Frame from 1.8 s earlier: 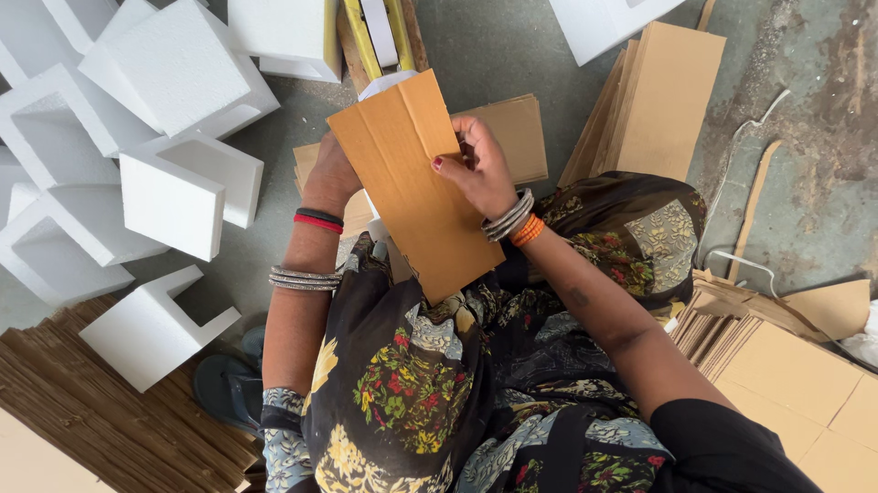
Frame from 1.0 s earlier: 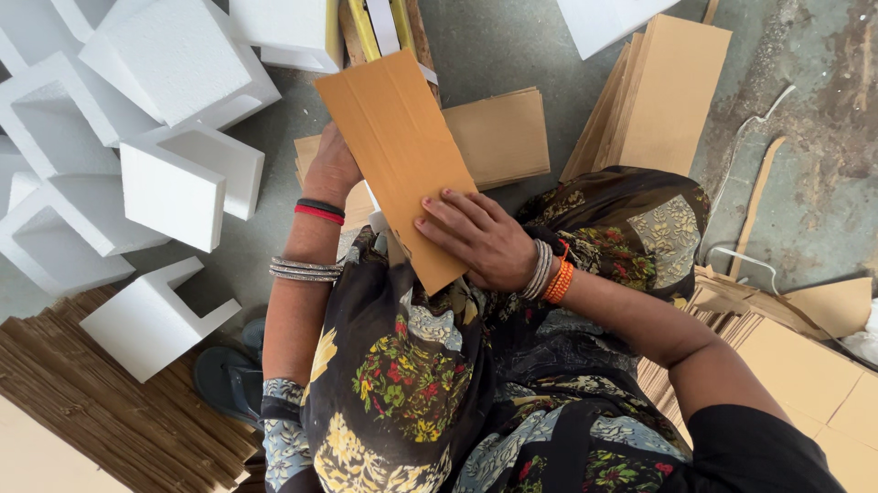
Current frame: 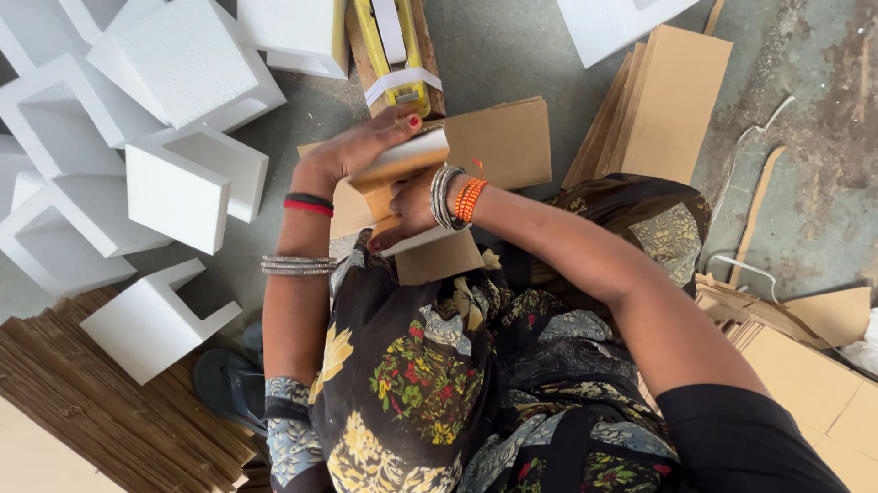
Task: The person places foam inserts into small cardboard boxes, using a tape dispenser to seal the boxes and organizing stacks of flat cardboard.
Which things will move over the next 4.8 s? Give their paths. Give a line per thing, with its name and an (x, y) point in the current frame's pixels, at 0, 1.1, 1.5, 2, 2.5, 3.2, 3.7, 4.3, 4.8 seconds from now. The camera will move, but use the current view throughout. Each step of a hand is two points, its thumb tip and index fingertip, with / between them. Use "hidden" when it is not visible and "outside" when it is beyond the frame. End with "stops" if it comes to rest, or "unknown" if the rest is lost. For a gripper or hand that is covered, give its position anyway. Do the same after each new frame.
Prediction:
orange-brown cardboard liner sheet: (387, 185) (414, 183) (415, 181) (407, 171) (411, 172) (415, 179) stops
white U-shaped foam insert: (409, 194) (418, 181) (411, 182) (406, 172) (408, 173) (411, 180) stops
small open cardboard box: (432, 244) (469, 229) (455, 222) (445, 218) (443, 217) (443, 231) (440, 199) (444, 212) (447, 209)
left hand: (422, 132)/(411, 107) (410, 169)/(393, 115) (401, 178)/(370, 144) (391, 159)/(359, 144) (387, 159)/(368, 141) (390, 165)/(366, 146) (366, 207)/(358, 189) (413, 243)/(392, 212) (398, 245)/(382, 203)
right hand: (375, 249)/(423, 220) (421, 160)/(427, 116) (421, 160)/(424, 117) (423, 148)/(430, 101) (419, 151)/(427, 109) (459, 234)/(446, 193) (457, 232)/(449, 200) stops

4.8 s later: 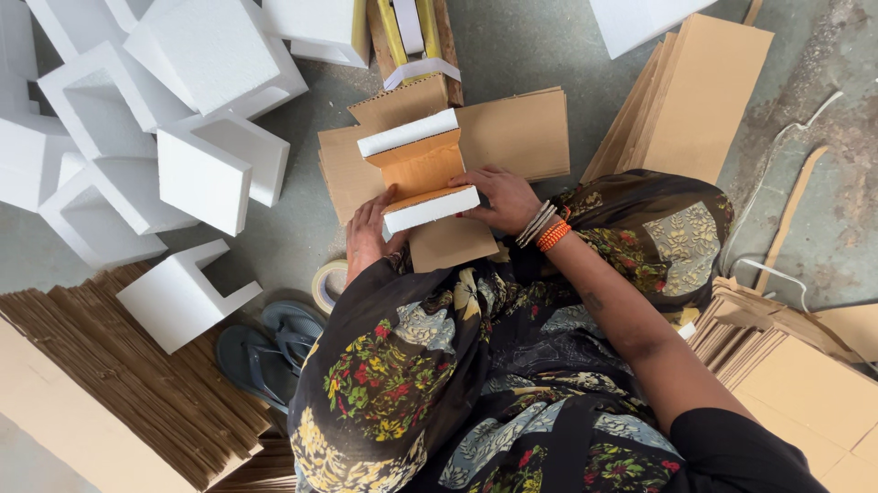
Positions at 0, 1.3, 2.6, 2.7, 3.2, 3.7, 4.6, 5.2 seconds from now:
orange-brown cardboard liner sheet: (420, 170) (422, 169) (397, 144) (391, 144) (382, 153) (404, 160) (412, 172) (329, 177)
white U-shaped foam insert: (420, 171) (443, 162) (447, 154) (439, 157) (429, 165) (440, 166) (432, 168) (414, 140)
small open cardboard box: (428, 189) (463, 179) (470, 169) (464, 167) (452, 176) (467, 179) (434, 183) (452, 204)
stack of flat cardboard strips: (693, 100) (693, 100) (754, 132) (771, 148) (755, 146) (697, 119) (717, 120) (717, 120)
left hand: (405, 230)/(390, 188) (376, 165)/(376, 150) (350, 154)/(347, 135) (341, 154)/(340, 138) (333, 165)/(331, 144) (350, 154)/(347, 147) (368, 156)/(368, 144) (226, 140)/(217, 118)
right hand: (458, 215)/(453, 183) (526, 187)/(515, 148) (726, 158)/(736, 167) (750, 167)/(758, 176) (726, 186)/(744, 182) (688, 168)/(747, 139) (454, 136)/(448, 89) (476, 130)/(474, 88)

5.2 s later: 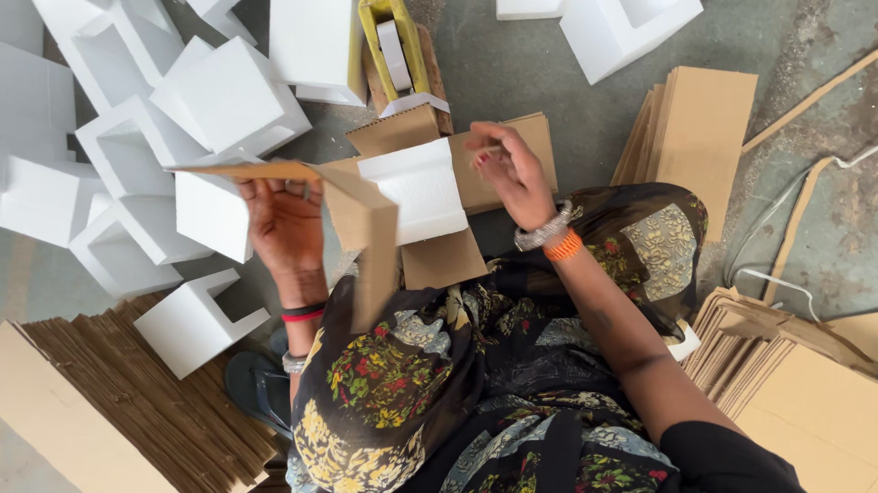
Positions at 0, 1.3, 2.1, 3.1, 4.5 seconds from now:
orange-brown cardboard liner sheet: (343, 212) (467, 153) (484, 199) (480, 215) (446, 113)
left hand: (255, 184)/(247, 166) (449, 198)/(450, 185) (452, 192)/(455, 182) (453, 205)/(462, 180) (429, 176)/(430, 165)
right hand: (474, 165)/(470, 129) (517, 181)/(527, 186) (514, 179)/(512, 165) (532, 170)/(534, 159) (511, 182)/(511, 163)

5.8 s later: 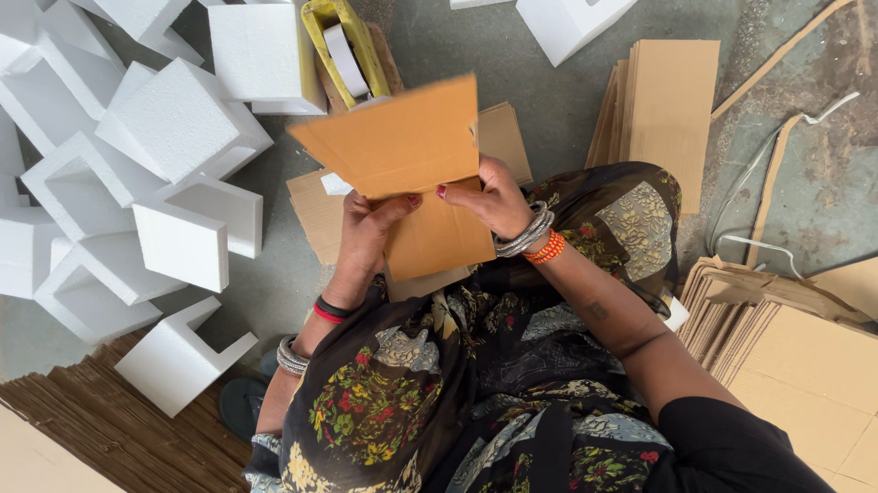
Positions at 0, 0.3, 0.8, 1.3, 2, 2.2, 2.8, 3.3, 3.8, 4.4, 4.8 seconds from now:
orange-brown cardboard liner sheet: (412, 171) (410, 177) (412, 125) (369, 183) (393, 185) (395, 191) (392, 195) (389, 203) (382, 202) stops
white U-shaped foam insert: (338, 185) (338, 185) (338, 185) (338, 185) (338, 185) (338, 185) (337, 190) (355, 198) (343, 202) (314, 213) (295, 218)
small open cardboard box: (418, 281) (418, 281) (418, 281) (418, 281) (418, 281) (418, 281) (384, 223) (390, 223) (379, 223) (368, 223) (359, 225)
left hand: (415, 203)/(412, 184) (404, 206)/(404, 189) (337, 194)/(339, 178) (322, 188)/(288, 154) (350, 179)/(343, 137) (347, 179)/(346, 167) (354, 188)/(370, 139) (363, 187)/(352, 146) (356, 185)/(327, 154) (357, 187)/(338, 163) (359, 186)/(332, 160)
right hand: (441, 192)/(435, 173) (436, 192)/(430, 171) (436, 151)/(426, 131) (412, 201)/(403, 189) (413, 197)/(416, 190) (410, 203)/(430, 179) (410, 239)/(406, 203) (404, 197)/(397, 176) (389, 193)/(378, 185) (419, 236)/(404, 215) (412, 233)/(398, 200)

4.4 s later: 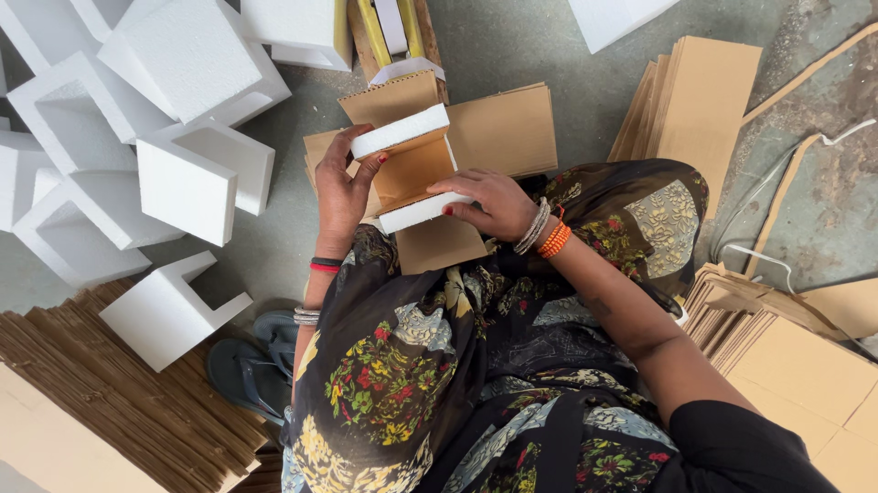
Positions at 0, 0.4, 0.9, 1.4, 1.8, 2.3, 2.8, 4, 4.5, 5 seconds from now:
small open cardboard box: (421, 192) (410, 193) (415, 193) (414, 187) (420, 191) (427, 209) (435, 214) (430, 180) (429, 176) (435, 173)
left hand: (386, 154)/(368, 126) (388, 154)/(362, 122) (388, 154)/(364, 129) (391, 155)/(374, 126) (392, 153)/(373, 121) (406, 155)/(389, 121) (407, 154)/(397, 118) (381, 214)/(383, 115) (385, 215)/(384, 114) (388, 205)/(385, 111)
right hand: (445, 214)/(430, 190) (441, 209)/(428, 174) (441, 219)/(432, 188) (436, 102)/(449, 42) (426, 145)/(423, 104) (424, 148)/(421, 101) (466, 255)/(462, 177) (452, 212)/(459, 175) (451, 211)/(460, 173) (443, 214)/(455, 175)

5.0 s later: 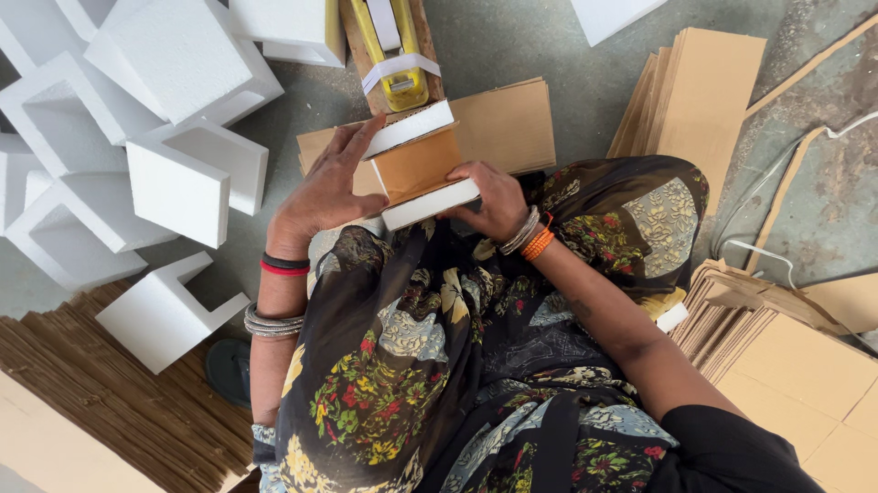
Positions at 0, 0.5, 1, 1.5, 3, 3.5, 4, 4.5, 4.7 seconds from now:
orange-brown cardboard liner sheet: (417, 166) (422, 170) (423, 171) (425, 181) (420, 180) (425, 172) (427, 176) (428, 186) (421, 188)
white U-shaped foam insert: (420, 166) (413, 172) (411, 171) (414, 184) (420, 172) (418, 169) (422, 173) (422, 188) (419, 182)
small open cardboard box: (425, 185) (419, 189) (417, 190) (423, 200) (426, 229) (426, 227) (427, 229) (433, 237) (432, 236)
left hand: (384, 209)/(380, 112) (410, 153)/(394, 114) (406, 152)/(387, 123) (412, 162)/(392, 131) (407, 147)/(391, 118) (411, 148)/(393, 114) (413, 151)/(396, 113) (412, 157)/(396, 127) (409, 158)/(392, 127)
right hand: (441, 215)/(453, 176) (430, 221)/(442, 186) (425, 223)/(435, 180) (427, 234)/(437, 201) (440, 162)/(440, 163) (437, 145)/(448, 142) (440, 158)/(455, 117) (425, 143)/(429, 130) (432, 155)/(425, 149)

